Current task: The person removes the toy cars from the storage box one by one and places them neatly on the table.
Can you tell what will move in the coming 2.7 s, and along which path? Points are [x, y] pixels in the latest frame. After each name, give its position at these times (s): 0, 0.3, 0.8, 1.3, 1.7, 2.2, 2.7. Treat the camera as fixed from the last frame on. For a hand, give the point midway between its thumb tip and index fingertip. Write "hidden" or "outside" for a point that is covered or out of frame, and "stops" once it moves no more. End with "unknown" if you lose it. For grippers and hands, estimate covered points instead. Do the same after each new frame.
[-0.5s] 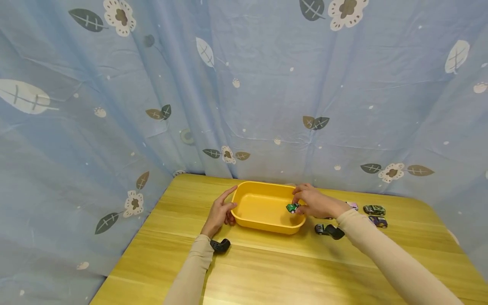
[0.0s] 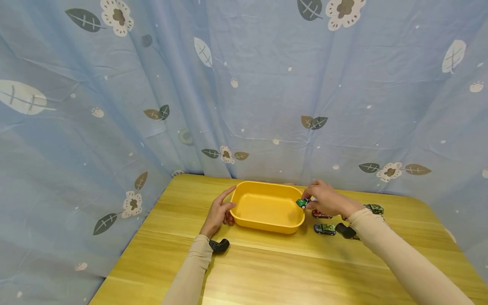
green and white toy car: [303, 203] [316, 202] [339, 208] [364, 214] [373, 223] [379, 234] [381, 235]
right hand: [301, 205] [312, 205] [336, 210] [361, 216] [369, 226] [377, 236] [377, 237]

